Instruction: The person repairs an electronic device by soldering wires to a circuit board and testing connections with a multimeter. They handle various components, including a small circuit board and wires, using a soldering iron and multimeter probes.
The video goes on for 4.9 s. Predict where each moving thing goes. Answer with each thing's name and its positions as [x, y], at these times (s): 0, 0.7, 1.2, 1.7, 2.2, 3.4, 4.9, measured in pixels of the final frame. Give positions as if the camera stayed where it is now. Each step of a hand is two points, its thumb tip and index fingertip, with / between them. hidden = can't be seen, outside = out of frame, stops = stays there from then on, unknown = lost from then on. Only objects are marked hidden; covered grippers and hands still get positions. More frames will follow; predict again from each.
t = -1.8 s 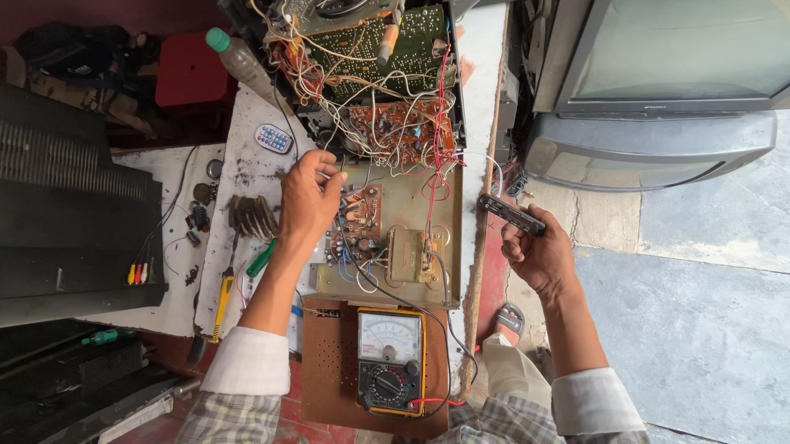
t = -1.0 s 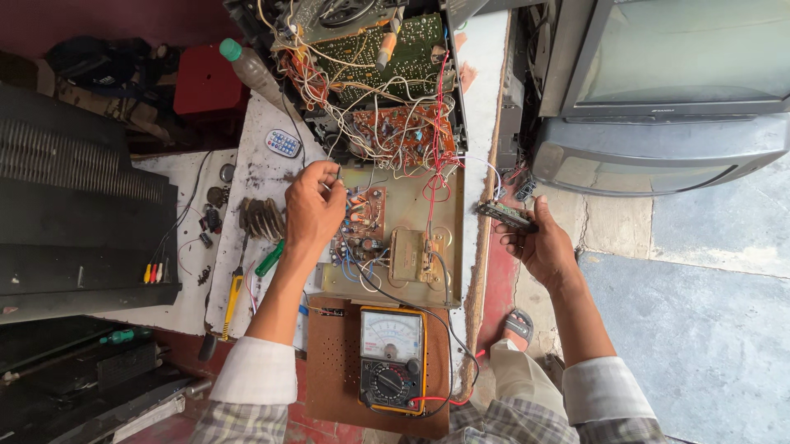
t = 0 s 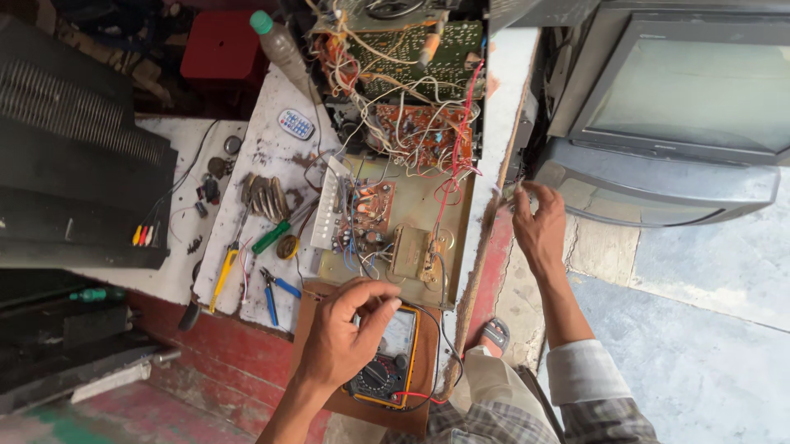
small black-fronted circuit board module with wires: [510, 201] hidden hidden hidden [521, 232] [530, 215] [530, 214]
yellow soldering iron: [227, 266] [227, 266] [227, 266] [355, 352] [517, 331] [474, 277] [475, 278]
left hand: [393, 300]/[391, 287] [218, 308]/[205, 299] [185, 334]/[176, 320] [291, 442]/[269, 441] [527, 191]/[533, 193] [498, 178]/[507, 178] [498, 174]/[507, 178]

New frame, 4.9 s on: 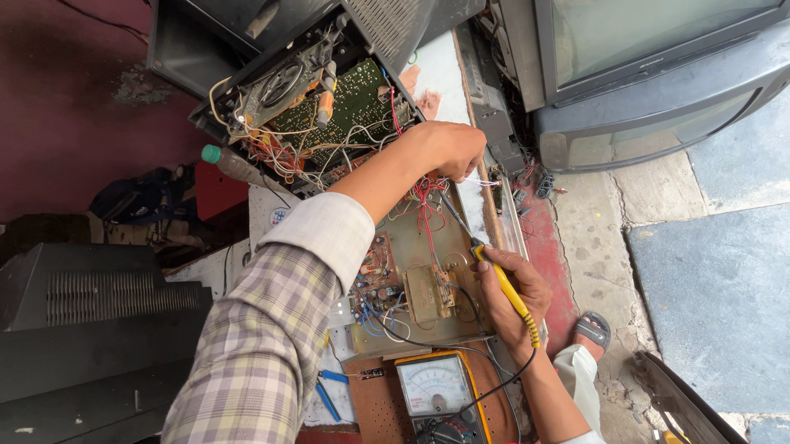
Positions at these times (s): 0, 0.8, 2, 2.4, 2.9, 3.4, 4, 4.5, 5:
small black-fronted circuit board module with wires: [497, 197] [497, 199] [495, 201] [514, 233] outside outside outside outside outside
yellow soldering iron: [497, 275] [496, 274] [581, 406] outside outside outside outside stops
left hand: [449, 178]/[458, 177] [450, 179]/[460, 177] [465, 165]/[465, 165] [499, 204]/[501, 190] outside outside outside outside outside
right hand: [485, 267]/[487, 251] [482, 267]/[483, 251] [588, 377]/[602, 362] outside outside outside/[249, 428] [243, 426]/[243, 405] outside outside

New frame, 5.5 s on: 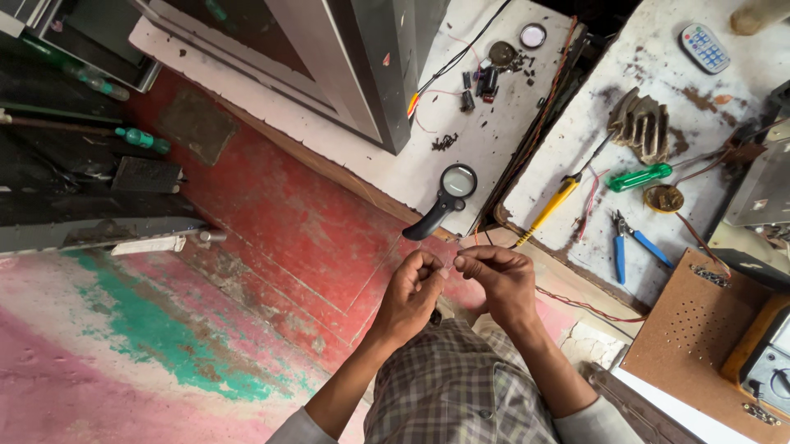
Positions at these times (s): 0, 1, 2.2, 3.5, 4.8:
small black-fronted circuit board module with wires: [434, 316] [450, 289] [515, 265] hidden [560, 280]
small remote control with grey back: [704, 48] [704, 48] [512, 221] [587, 248] [578, 221]
left hand: [444, 273]/[441, 274] [456, 252]/[470, 246] [527, 214]/[536, 226] [574, 235]/[582, 238] [578, 209]/[589, 219]
right hand: [462, 264]/[463, 257] [690, 63]/[712, 40] [549, 245]/[539, 234] [615, 301]/[627, 290] [584, 269]/[597, 254]

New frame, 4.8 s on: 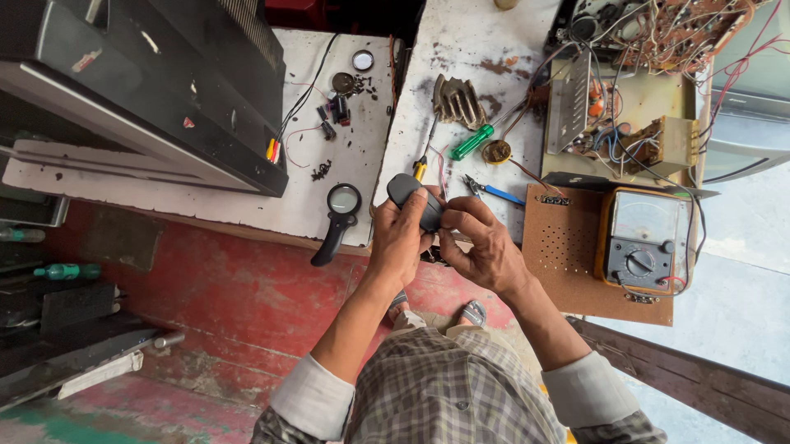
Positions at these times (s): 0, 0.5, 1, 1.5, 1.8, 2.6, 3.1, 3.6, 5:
small black-fronted circuit board module with wires: [433, 254] [439, 249] [424, 249] [376, 235] hidden hidden hidden [423, 269] [452, 253]
small remote control with grey back: [416, 201] [419, 200] [402, 202] [371, 191] [387, 188] stops
silver coin cell battery: hidden hidden [446, 219] [456, 214] [450, 212] [433, 231] [425, 224] [430, 217] [429, 249]
left hand: [420, 191]/[435, 196] [423, 190]/[438, 188] [406, 191]/[421, 188] [383, 191]/[372, 193] [400, 192]/[375, 184] [428, 230]/[429, 232] [425, 224]/[427, 226] [424, 217]/[430, 221] [426, 246]/[428, 244]
right hand: [443, 238]/[442, 222] [450, 217]/[452, 208] [460, 221]/[454, 220] [460, 213]/[463, 212] [451, 213]/[457, 213] [442, 229]/[440, 226] [459, 208]/[461, 206] [439, 240]/[439, 232] [499, 201]/[469, 197]

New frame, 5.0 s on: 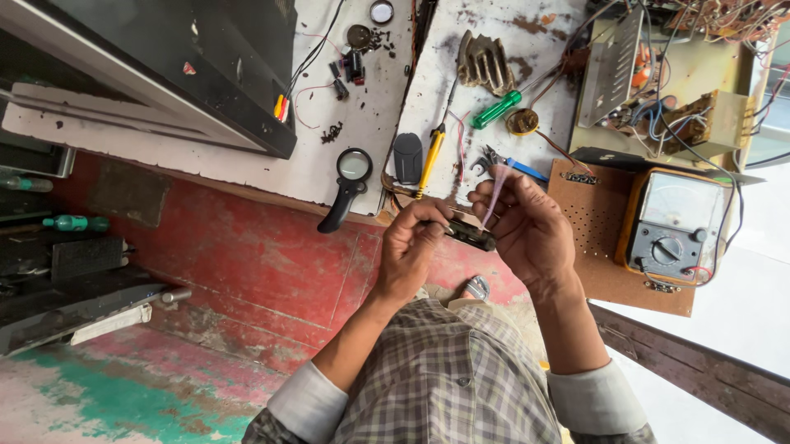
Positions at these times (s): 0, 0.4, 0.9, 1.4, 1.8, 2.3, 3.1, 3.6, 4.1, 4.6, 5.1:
small black-fronted circuit board module with wires: [470, 234] [462, 223] [464, 242] [469, 221] [465, 265] [491, 231] [485, 242] [489, 260] [489, 262] [478, 256] [514, 227]
silver coin cell battery: [446, 228] [439, 227] [441, 240] [440, 221] [442, 222] [448, 231] [450, 232] [455, 234] [458, 238] [465, 236] [505, 218]
left hand: [442, 225]/[445, 223] [433, 220]/[435, 221] [434, 234]/[435, 235] [430, 221]/[434, 211] [434, 224]/[437, 215] [438, 234]/[441, 227] [440, 231]/[446, 221] [446, 236]/[457, 223] [451, 237]/[458, 228] [456, 238]/[459, 226] [498, 219]/[503, 206]
right hand: [527, 180]/[494, 174] [510, 194]/[494, 190] [515, 162]/[500, 161] [522, 172]/[510, 179] [471, 233]/[470, 215] [483, 241]/[482, 226] [505, 232]/[518, 212] [469, 247]/[470, 236] [470, 248]/[469, 236] [477, 245]/[475, 236] [568, 212]/[557, 190]

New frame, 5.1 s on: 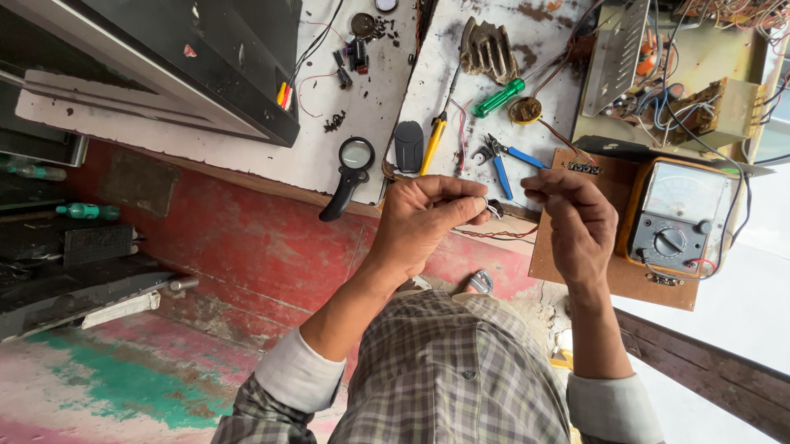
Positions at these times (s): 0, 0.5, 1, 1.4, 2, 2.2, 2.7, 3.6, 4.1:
small black-fronted circuit board module with wires: [492, 210] [489, 221] [483, 209] [479, 205] [498, 199] [521, 197] [550, 199] [567, 200] [564, 198]
silver coin cell battery: [484, 201] [490, 182] [468, 169] [453, 172] [468, 164] [501, 164] [541, 165] [546, 163] [569, 166]
left hand: [477, 202]/[482, 189] [480, 183]/[485, 170] [462, 163]/[463, 158] [450, 168]/[449, 163] [468, 165]/[464, 154] [500, 170]/[494, 156] [536, 167]/[530, 158] [542, 165]/[540, 157] [561, 166]/[567, 157]
right hand: [550, 197]/[540, 175] [493, 235]/[490, 208] [522, 198]/[501, 220] [519, 187]/[500, 220] [541, 181]/[511, 209] [571, 178]/[535, 207] [605, 183]/[563, 209] [593, 186]/[602, 172] [579, 172]/[576, 165]

